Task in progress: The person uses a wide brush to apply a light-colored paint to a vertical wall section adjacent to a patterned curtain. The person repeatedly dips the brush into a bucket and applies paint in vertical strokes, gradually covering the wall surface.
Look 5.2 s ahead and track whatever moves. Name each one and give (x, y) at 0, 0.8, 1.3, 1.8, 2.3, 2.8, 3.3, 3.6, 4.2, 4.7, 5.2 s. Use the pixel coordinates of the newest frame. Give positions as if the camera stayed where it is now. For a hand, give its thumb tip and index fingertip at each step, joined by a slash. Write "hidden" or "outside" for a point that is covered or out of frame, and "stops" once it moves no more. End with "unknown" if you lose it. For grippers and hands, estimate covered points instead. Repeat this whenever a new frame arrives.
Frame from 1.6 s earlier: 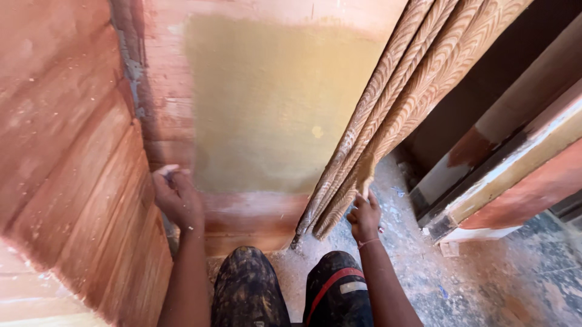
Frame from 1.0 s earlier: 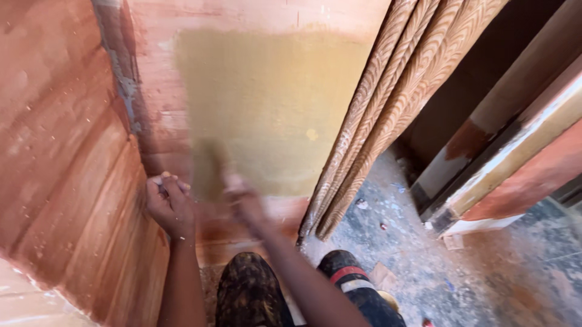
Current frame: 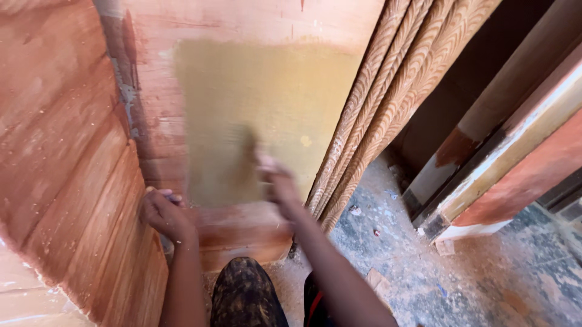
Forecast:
wide paintbrush with wooden handle: (258, 154) (186, 142) (309, 129) (267, 120) (373, 65) (299, 219) (370, 53) (311, 180) (344, 81) (291, 207) (317, 94)
left hand: (152, 192)/(167, 194) (175, 186)/(174, 189) (189, 183)/(186, 185) (193, 185)/(188, 188) (207, 185)/(200, 189) (225, 190)/(216, 191) (235, 190)/(224, 191) (236, 193)/(225, 193) stops
right hand: (268, 168)/(262, 174) (208, 160)/(202, 162) (300, 144)/(307, 135) (277, 141)/(273, 140) (369, 111)/(382, 90) (309, 232)/(303, 221) (372, 102)/(371, 86) (318, 203)/(316, 193) (345, 117)/(345, 94) (295, 228)/(293, 216) (323, 125)/(321, 105)

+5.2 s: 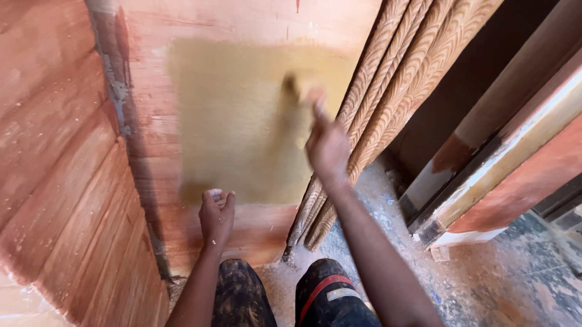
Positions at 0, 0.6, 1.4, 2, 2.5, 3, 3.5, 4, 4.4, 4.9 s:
wide paintbrush with wooden handle: (311, 94) (268, 227) (274, 131) (265, 129) (252, 145) (252, 183) (237, 167) (202, 172) (192, 223) (176, 51)
left hand: (232, 193)/(219, 192) (230, 194)/(217, 193) (228, 193)/(216, 194) (226, 191)/(215, 192) (218, 190)/(209, 192) (253, 206)/(257, 212) (239, 195)/(243, 192) (199, 195)/(191, 184) (196, 210)/(197, 221) (178, 100)/(172, 106)
right hand: (317, 125)/(315, 105) (271, 243)/(268, 232) (277, 161)/(277, 144) (273, 152)/(268, 141) (252, 175)/(252, 161) (257, 212)/(259, 194) (251, 240)/(266, 220) (264, 244)/(275, 231) (265, 246)/(277, 233) (274, 249)/(284, 239)

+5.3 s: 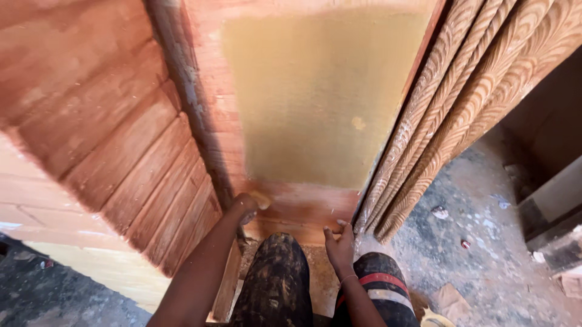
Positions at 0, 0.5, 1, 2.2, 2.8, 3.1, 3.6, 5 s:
wide paintbrush with wooden handle: (257, 202) (253, 38) (284, 200) (344, 159) (379, 121) (354, 210) (424, 46) (337, 185)
left hand: (262, 198)/(260, 199) (255, 77)/(254, 84) (284, 164)/(282, 167) (344, 207)/(334, 186) (309, 187)/(297, 173) (304, 182)/(289, 170) (302, 180)/(287, 171) (312, 186)/(296, 176)
right hand: (326, 230)/(339, 224) (323, 229)/(335, 222) (326, 235)/(338, 229) (347, 184)/(340, 180) (379, 137)/(377, 148) (351, 206)/(354, 211) (420, 64)/(412, 82) (334, 190)/(333, 198)

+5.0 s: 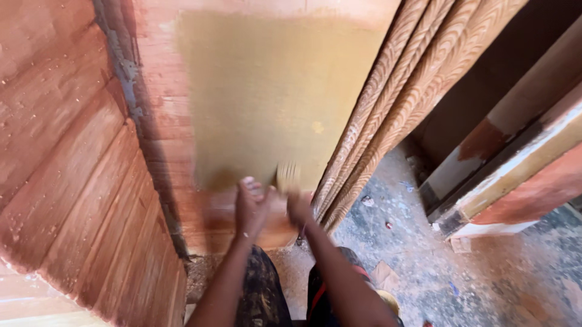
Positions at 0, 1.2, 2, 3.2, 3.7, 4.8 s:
wide paintbrush with wooden handle: (290, 184) (272, 187) (300, 216) (327, 136) (327, 130) (317, 133)
left hand: (273, 189)/(253, 179) (254, 184)/(241, 180) (260, 186)/(244, 181) (267, 193)/(254, 185) (264, 195)/(250, 186) (265, 199)/(251, 190)
right hand: (289, 190)/(286, 199) (270, 186)/(269, 197) (294, 204)/(295, 208) (330, 140)/(327, 153) (326, 136)/(325, 150) (317, 137)/(313, 146)

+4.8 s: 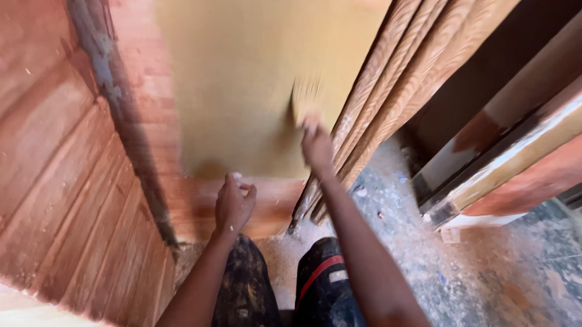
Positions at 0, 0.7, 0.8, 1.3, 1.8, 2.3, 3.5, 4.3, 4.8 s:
wide paintbrush with wooden handle: (309, 116) (333, 94) (353, 63) (302, 180) (342, 64) (296, 186) (294, 188) (299, 177) (329, 58)
right hand: (309, 121)/(305, 130) (333, 106)/(329, 119) (350, 78)/(345, 90) (300, 187)/(303, 196) (342, 78)/(333, 95) (294, 197)/(295, 196) (295, 190)/(292, 205) (298, 183)/(297, 190) (329, 75)/(322, 92)

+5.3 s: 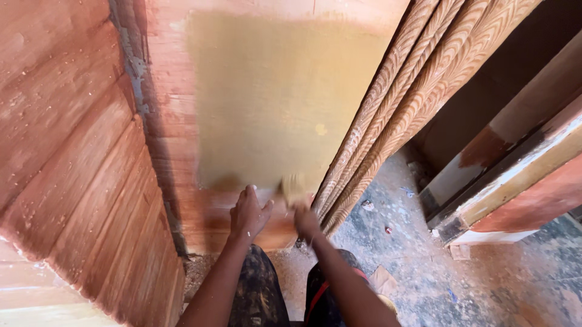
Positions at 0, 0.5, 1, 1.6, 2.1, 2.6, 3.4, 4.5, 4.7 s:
wide paintbrush with wooden handle: (296, 195) (329, 79) (283, 217) (309, 102) (317, 184) (368, 89) (364, 105) (278, 202) (267, 216)
left hand: (270, 202)/(252, 188) (271, 201)/(254, 187) (269, 201)/(252, 186) (268, 200)/(251, 187) (271, 200)/(254, 187) (271, 203)/(253, 190) (268, 203)/(250, 189) (246, 185)/(231, 178) (245, 187)/(231, 180)
right hand: (293, 203)/(294, 203) (326, 95)/(321, 112) (281, 209)/(277, 215) (309, 115)/(304, 136) (313, 190)/(317, 196) (366, 105)/(363, 116) (364, 116)/(358, 129) (253, 225)/(257, 214) (269, 223)/(276, 216)

